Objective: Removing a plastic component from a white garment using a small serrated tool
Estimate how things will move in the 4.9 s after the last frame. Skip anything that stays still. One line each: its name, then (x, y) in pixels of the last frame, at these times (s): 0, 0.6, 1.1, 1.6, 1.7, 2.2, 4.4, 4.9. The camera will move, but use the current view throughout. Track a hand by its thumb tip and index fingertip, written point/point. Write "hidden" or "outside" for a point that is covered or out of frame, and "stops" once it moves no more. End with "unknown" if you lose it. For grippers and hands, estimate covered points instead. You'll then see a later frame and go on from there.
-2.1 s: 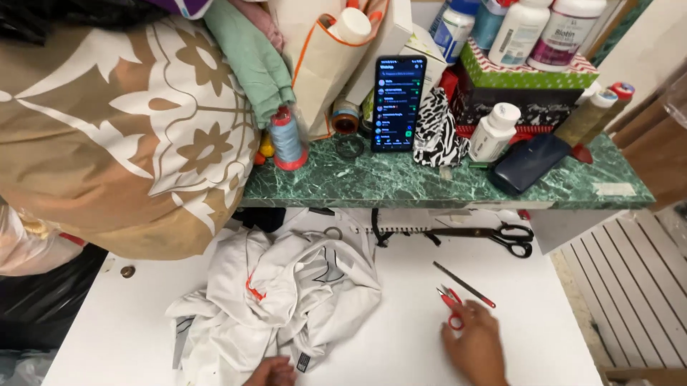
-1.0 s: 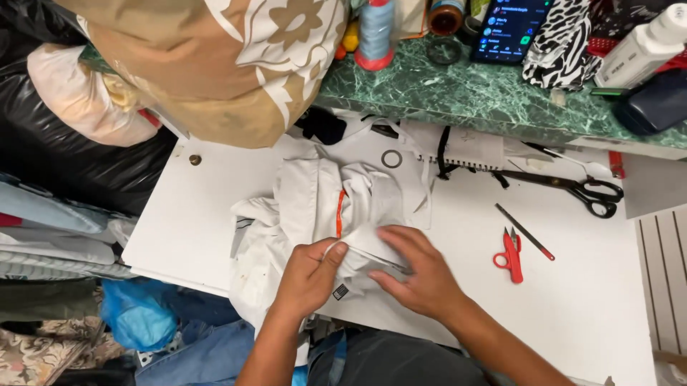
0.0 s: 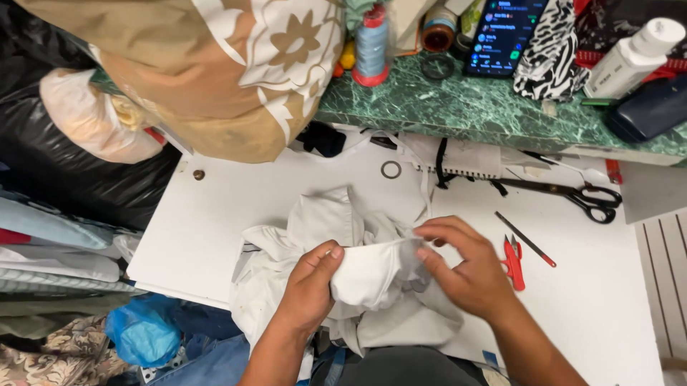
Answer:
white zippered garment: (338, 268) (323, 267) (324, 263) (321, 263) (320, 264) (322, 266) (344, 302) (240, 321)
left hand: (340, 248)/(336, 273) (370, 264)/(365, 285) (380, 258)/(389, 266) (390, 260)/(396, 268) (387, 264)/(398, 262) (399, 278)/(405, 276) (279, 269)/(264, 256) (310, 290)/(323, 287)
right hand: (420, 252)/(413, 233) (400, 284)/(396, 251) (413, 266)/(409, 256) (411, 259)/(413, 262) (453, 247)/(453, 259) (415, 269)/(417, 270) unknown

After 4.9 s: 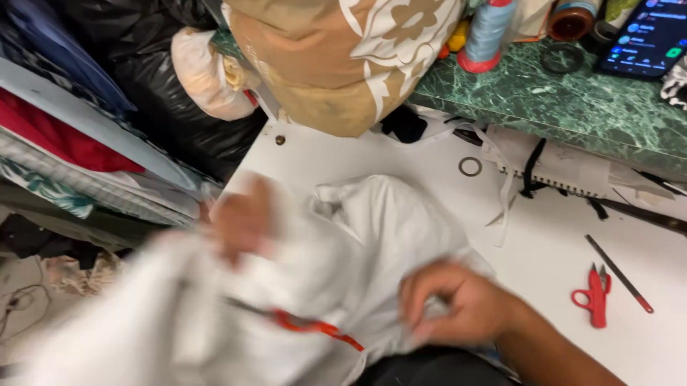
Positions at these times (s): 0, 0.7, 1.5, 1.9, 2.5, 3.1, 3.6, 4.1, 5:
white zippered garment: (301, 284) (426, 272) (440, 268) (442, 278) (489, 311) (507, 297) (493, 304) (457, 260) (474, 283)
serrated blade with red end: (619, 273) (619, 273) (619, 273) (619, 273) (622, 282) outside outside (617, 342) outside
left hand: (380, 273)/(390, 273) (410, 373)/(408, 355) (372, 266)/(392, 259) (381, 229)/(380, 224) (494, 276)/(498, 284) (568, 327)/(565, 327) (566, 345)/(562, 333) (520, 326)/(521, 310) (561, 302)/(560, 311)
right hand: (408, 337)/(400, 317) (564, 210)/(569, 200) outside (582, 295)/(583, 283) (616, 299)/(631, 278) outside (564, 338)/(577, 335) (531, 323)/(537, 308) outside/(661, 358)

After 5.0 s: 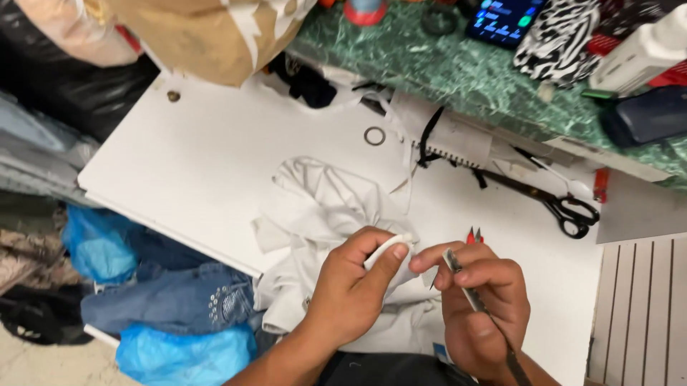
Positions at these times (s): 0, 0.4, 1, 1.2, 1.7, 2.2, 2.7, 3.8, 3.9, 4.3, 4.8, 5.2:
serrated blade with red end: (485, 317) (404, 331) (406, 328) (407, 322) (453, 308) (436, 294) (432, 289) (470, 265) (477, 264) (476, 282) (489, 270) (449, 263)
left hand: (401, 244)/(404, 255) (377, 255)/(385, 259) (383, 264)/(395, 262) (383, 262)/(394, 260) (393, 260)/(400, 262) (383, 260)/(383, 250) (384, 258)/(385, 253) (398, 283)/(402, 261) (400, 286)/(406, 259) (404, 297)/(415, 267) (387, 277)/(391, 243) (378, 262)/(380, 243)
right hand: (472, 309)/(456, 283) (422, 294)/(425, 286) (415, 293)/(428, 292) (412, 289)/(424, 289) (437, 294)/(447, 291) (415, 285)/(428, 282) (412, 286)/(420, 284) (417, 276)/(415, 273) (431, 276)/(426, 269) (440, 294)/(434, 288) (469, 274)/(441, 301) (397, 270)/(419, 269)

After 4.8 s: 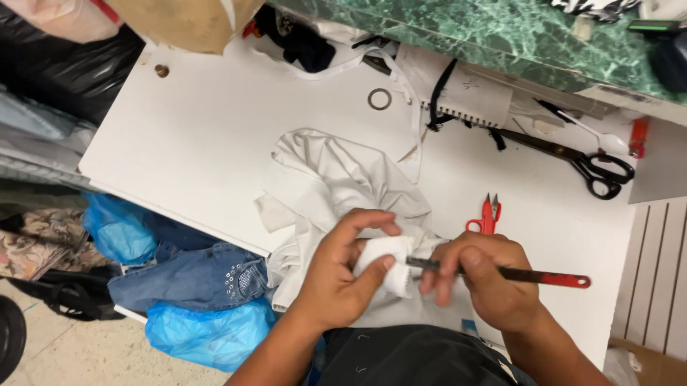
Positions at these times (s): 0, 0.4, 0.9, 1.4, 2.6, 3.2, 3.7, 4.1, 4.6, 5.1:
white zippered garment: (335, 209) (331, 202) (330, 211) (333, 216) (326, 207) (324, 216) (327, 220) (336, 211) (334, 225) (342, 225)
serrated blade with red end: (499, 272) (454, 254) (450, 251) (456, 258) (447, 316) (447, 318) (476, 319) (447, 261) (418, 284) (481, 300)
left hand: (389, 258)/(392, 221) (377, 243)/(379, 222) (363, 245)/(366, 240) (388, 250)/(388, 248) (377, 243)/(371, 252) (390, 264)/(391, 262) (394, 278)/(397, 278) (351, 260)/(352, 257) (357, 303)/(368, 290) (419, 260)/(421, 275)
right hand: (480, 253)/(450, 281) (401, 248)/(425, 246) (387, 245)/(414, 243) (399, 255)/(426, 251) (423, 293)/(396, 276) (419, 284)/(438, 285) (448, 284)/(460, 281) (384, 259)/(404, 248) (379, 262)/(380, 272) (423, 272)/(445, 273)

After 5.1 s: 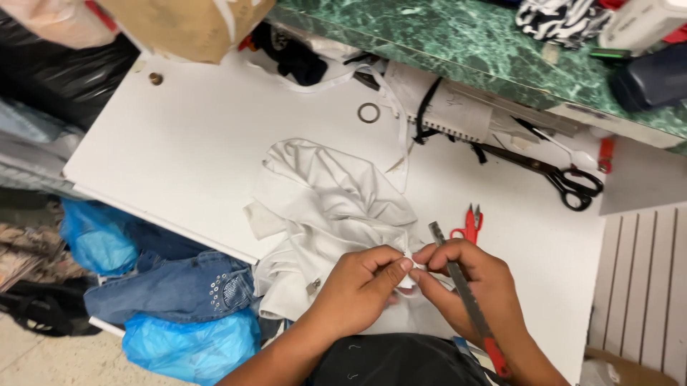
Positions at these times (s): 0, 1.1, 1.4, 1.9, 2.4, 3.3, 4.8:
white zippered garment: (335, 227) (243, 201) (302, 215) (298, 208) (299, 203) (292, 212) (294, 223)
serrated blade with red end: (468, 300) (139, 21) (404, 201) (419, 264) (404, 249) (448, 295) (455, 318)
left hand: (409, 261)/(411, 276) (412, 330)/(364, 336) (351, 247)/(349, 259) (370, 261)/(362, 258) (360, 254)/(351, 260) (383, 238)/(379, 262) (385, 309)/(391, 314)
right hand: (413, 274)/(434, 275) (139, 20)/(138, 30) (355, 207)/(367, 202) (378, 259)/(387, 255) (386, 249)/(382, 241) (422, 267)/(409, 252) (433, 307)/(444, 298)

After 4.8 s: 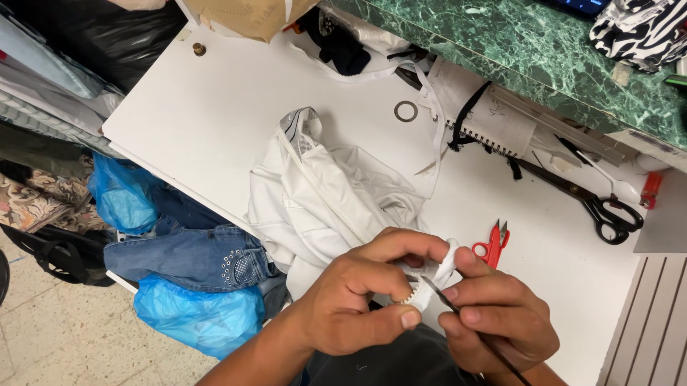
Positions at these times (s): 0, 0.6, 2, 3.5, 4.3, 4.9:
white zippered garment: (327, 214) (330, 216) (332, 212) (325, 200) (325, 201) (325, 207)
serrated blade with red end: (478, 335) (487, 337) (444, 305) (455, 306) (486, 279) (503, 305)
left hand: (412, 316)/(415, 321) (407, 337)/(394, 341) (394, 280)/(376, 295) (403, 241)/(395, 267) (398, 260)/(380, 271) (399, 260)/(407, 265)
right hand: (455, 320)/(469, 313) (471, 331)/(483, 324) (400, 285)/(427, 296) (449, 313)/(425, 298) (420, 263)/(442, 264) (449, 311)/(454, 300)

